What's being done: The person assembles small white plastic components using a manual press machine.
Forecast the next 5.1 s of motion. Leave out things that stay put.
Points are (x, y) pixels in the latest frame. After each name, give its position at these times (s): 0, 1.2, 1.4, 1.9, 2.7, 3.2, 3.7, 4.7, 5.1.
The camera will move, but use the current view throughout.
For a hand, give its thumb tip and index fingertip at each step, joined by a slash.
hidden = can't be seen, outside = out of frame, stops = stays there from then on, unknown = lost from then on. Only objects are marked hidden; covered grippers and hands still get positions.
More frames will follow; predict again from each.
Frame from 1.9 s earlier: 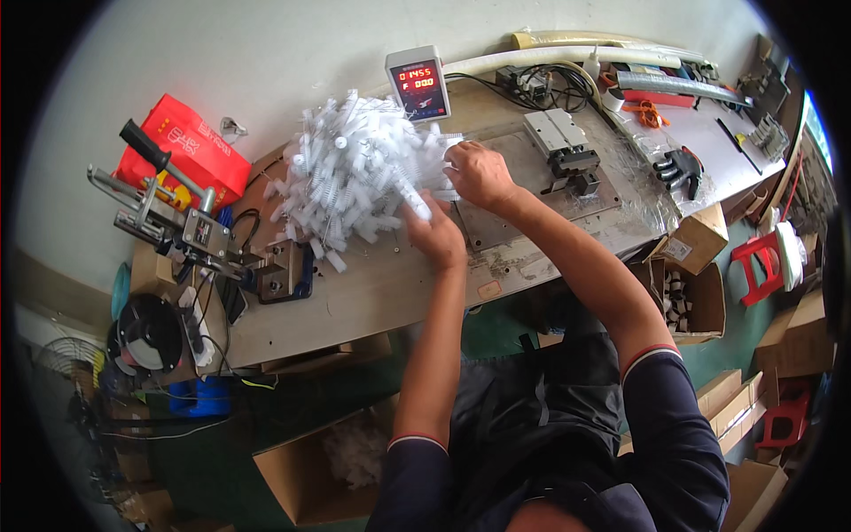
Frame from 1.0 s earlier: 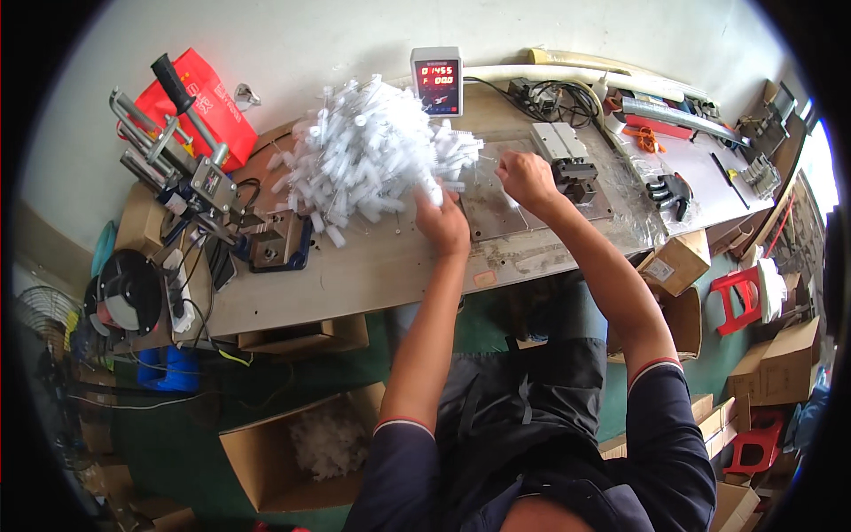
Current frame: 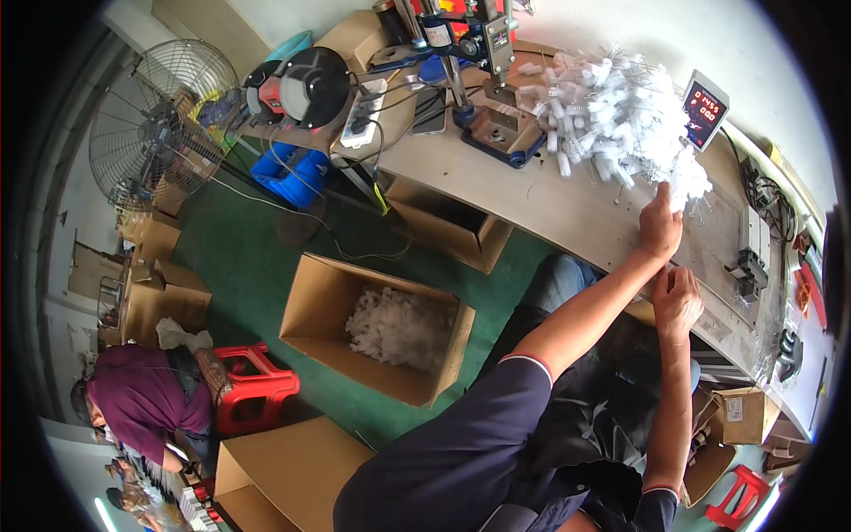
bunch of small white brushes: (679, 186) (646, 180) (659, 191) (662, 192) (665, 199) (668, 199) (731, 257) (663, 183) (659, 181)
small white wire-stem brush: hidden (676, 276) (711, 300) (736, 301) (742, 287) (737, 294) hidden hidden hidden
left hand: (674, 206)/(669, 181) (658, 196)/(655, 196) (665, 203)/(660, 207) (668, 206)/(666, 206) (673, 212)/(671, 212) (671, 215)/(672, 209) (716, 260)/(720, 251) (676, 203)/(675, 208) (671, 197)/(670, 204)
right hand: (665, 268)/(671, 280) (682, 299)/(683, 305) (718, 315)/(717, 322) (729, 319)/(727, 328) (739, 304)/(736, 306) (738, 297)/(734, 303) (741, 295)/(736, 302) (709, 241)/(710, 245) (697, 218)/(696, 221)

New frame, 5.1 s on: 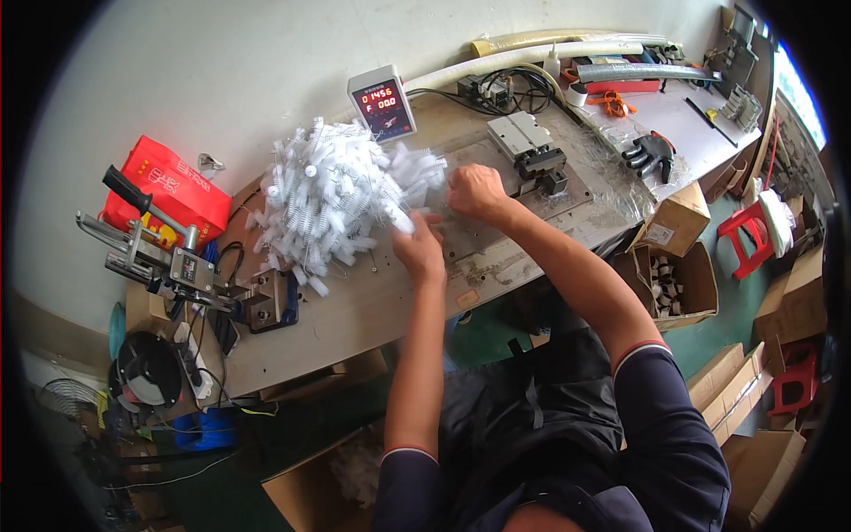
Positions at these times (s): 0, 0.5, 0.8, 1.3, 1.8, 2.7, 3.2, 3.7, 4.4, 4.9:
bunch of small white brushes: (396, 210) (405, 206) (402, 208) (405, 205) (406, 207) (527, 177) (465, 181) (408, 200) (423, 195) (423, 197)
small white wire-stem brush: (436, 180) (467, 194) (521, 202) (547, 188) (546, 187) hidden hidden hidden hidden hidden
small white wire-stem brush: hidden hidden hidden hidden hidden hidden hidden (449, 176) (508, 199) (554, 193)
left hand: (416, 210)/(423, 213) (420, 210)/(423, 212) (419, 210)/(422, 212) (422, 210)/(425, 211) (422, 211)/(424, 212) (515, 197)/(512, 190) (476, 206)/(476, 205) (434, 205)/(436, 200) (438, 211)/(438, 207) (437, 211)/(437, 207)
right hand: (458, 192)/(461, 192) (489, 208)/(495, 210) (537, 224)/(540, 228) (562, 210)/(566, 214) (559, 207)/(561, 210) (549, 205)/(555, 212) (548, 208)/(556, 215) (476, 186)/(475, 182) (522, 217)/(528, 222) (559, 211)/(563, 215)

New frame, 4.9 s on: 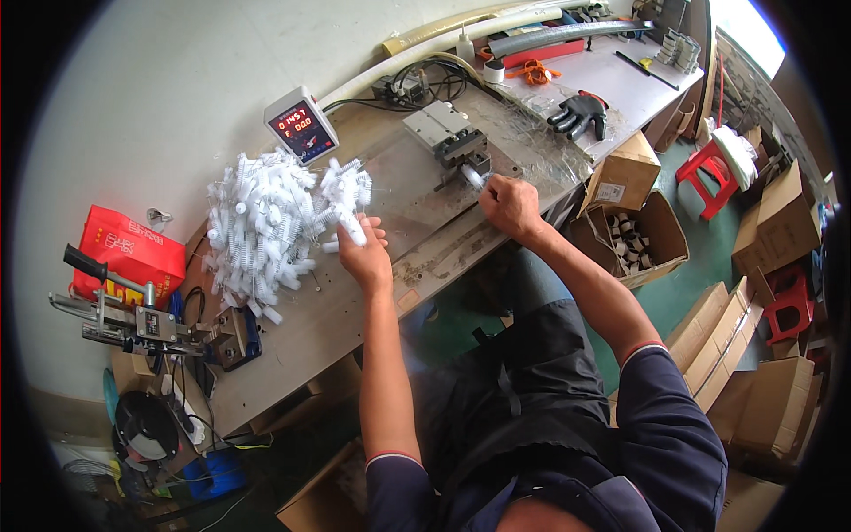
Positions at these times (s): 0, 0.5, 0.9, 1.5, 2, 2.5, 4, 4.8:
bunch of small white brushes: (348, 210) (348, 210) (350, 209) (346, 209) (431, 178) (466, 170) (329, 221) (329, 223)
small white wire-stem brush: hidden hidden hidden hidden hidden hidden (399, 203) (474, 181)
small white wire-stem brush: hidden hidden hidden hidden hidden hidden (374, 204) (388, 187)
left hand: (364, 221)/(364, 216) (365, 219)/(366, 216) (367, 221)/(367, 216) (364, 227)/(357, 216) (421, 202)/(419, 193) (447, 195)/(449, 190) (353, 221)/(359, 224) (355, 221)/(361, 222)
right hand: (487, 193)/(492, 195) (486, 190)/(492, 193) (482, 189)/(490, 192) (476, 183)/(485, 188) (474, 178)/(481, 186) (474, 183)/(482, 183) (424, 204)/(426, 202) (488, 198)/(492, 200)

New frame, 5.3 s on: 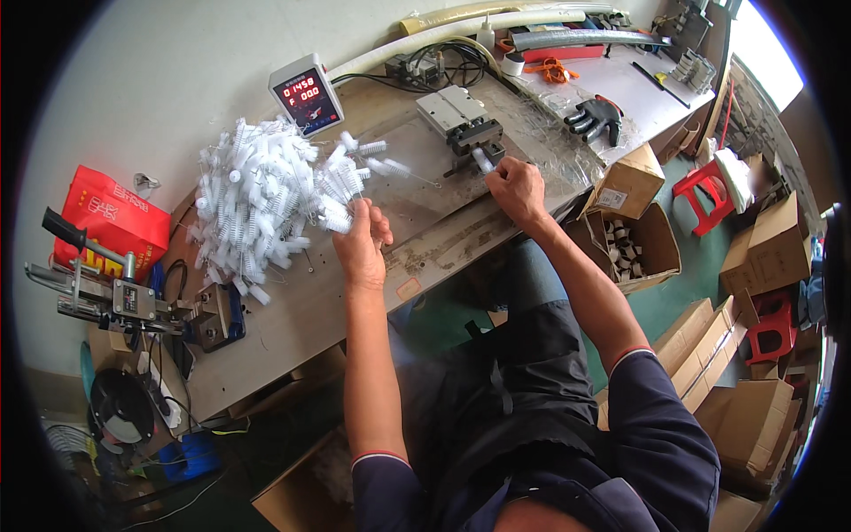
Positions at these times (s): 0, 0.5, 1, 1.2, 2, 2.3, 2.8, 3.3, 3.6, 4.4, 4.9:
bunch of small white brushes: (335, 198) (337, 197) (407, 160) (436, 150) (403, 176) (385, 185) (342, 186) (349, 183) (345, 184) stops
small white wire-stem brush: (398, 168) (435, 140) (430, 93) (430, 93) (430, 93) (430, 93) (401, 91) (386, 87) (438, 147) (480, 161) (477, 160)
left hand: (361, 201)/(367, 204) (363, 201)/(370, 205) (418, 182)/(419, 184) (439, 175)/(436, 170) (422, 190)/(430, 193) (396, 198)/(404, 209) (360, 191)/(372, 200) (367, 187)/(378, 197) stops
right hand: (493, 176)/(498, 179) (491, 173)/(495, 177) (486, 170)/(492, 177) (482, 168)/(489, 176) (486, 164)/(491, 169) (480, 156)/(489, 163) (407, 111)/(411, 107) (405, 97)/(405, 98) (461, 168)/(464, 171) (494, 175)/(497, 178) (491, 173)/(495, 175)

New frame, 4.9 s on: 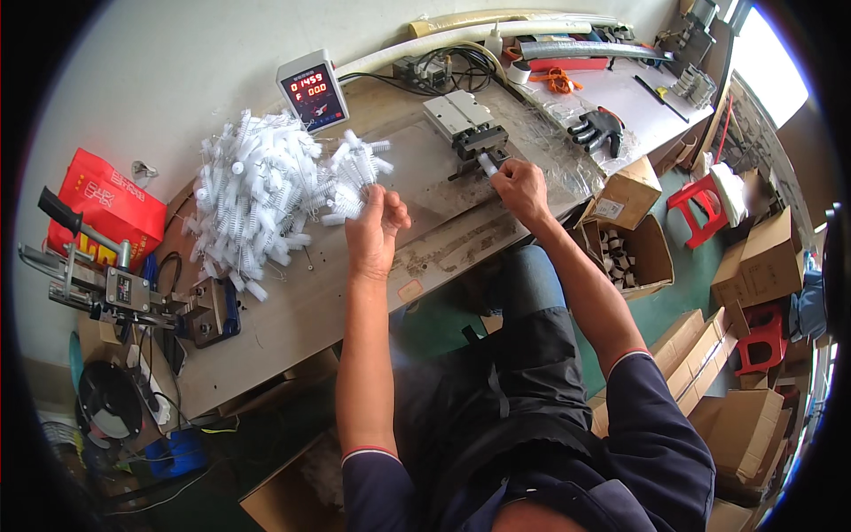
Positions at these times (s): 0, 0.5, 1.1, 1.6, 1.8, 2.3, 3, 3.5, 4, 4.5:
bunch of small white brushes: (348, 184) (415, 167) (486, 163) (339, 189) (336, 193) (329, 198) stops
small white wire-stem brush: hidden hidden (383, 167) (383, 167) (383, 167) (381, 188) (392, 177) (498, 183) (488, 166) (486, 162)
left hand: (379, 188)/(386, 194) (422, 190)/(420, 179) (463, 181)/(464, 176) (357, 197)/(366, 199) (353, 201)/(361, 202) (346, 201)/(355, 203) (349, 202)/(357, 204) stops
right hand: (497, 178)/(500, 182) (489, 172)/(497, 180) (496, 169)/(498, 172) (412, 165)/(401, 157) (395, 170)/(376, 163) (394, 187)/(383, 178) (418, 178)/(421, 176) (505, 200)/(510, 202) (497, 180)/(502, 186) (495, 177)/(499, 181)

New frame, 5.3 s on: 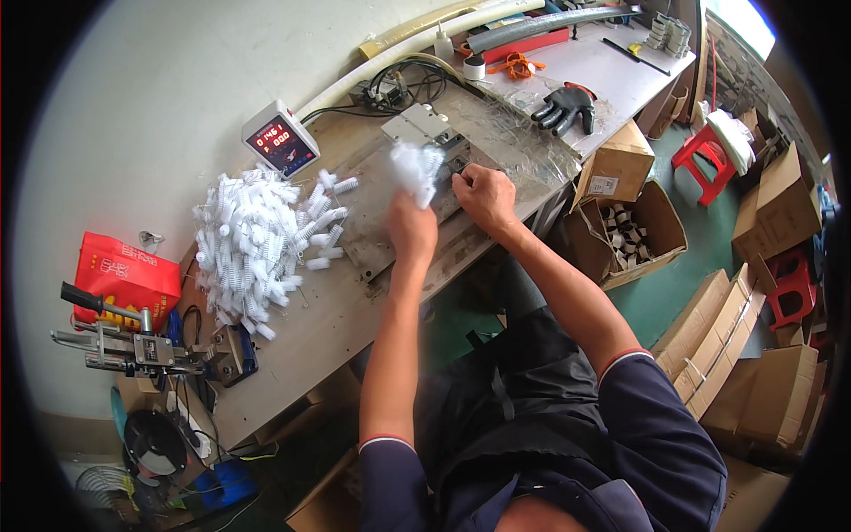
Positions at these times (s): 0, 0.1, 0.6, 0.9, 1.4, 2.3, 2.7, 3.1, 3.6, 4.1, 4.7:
bunch of small white brushes: (416, 170) (431, 170) (342, 210) (342, 203) (327, 212) (311, 232) (317, 225) (316, 227) (318, 227) (383, 194) (444, 174)
small white wire-stem brush: hidden hidden hidden hidden hidden (378, 218) (458, 179) (453, 173) (451, 172) hidden hidden
left hand: (418, 194)/(413, 189) (427, 196)/(425, 190) (356, 233)/(346, 221) (355, 229)/(339, 221) (340, 235)/(326, 228) (326, 234)/(328, 235) (330, 231)/(335, 234) (331, 232)/(335, 234) (337, 234)/(338, 232) (387, 217)/(382, 203) (428, 201)/(426, 193)
right hand: (456, 176)/(466, 184) (455, 177)/(465, 184) (409, 187)/(414, 188) (364, 173)/(356, 165) (387, 205)/(386, 197) (399, 222)/(405, 218) (469, 192)/(476, 196) (465, 185)/(471, 187) (461, 183)/(468, 185) stops

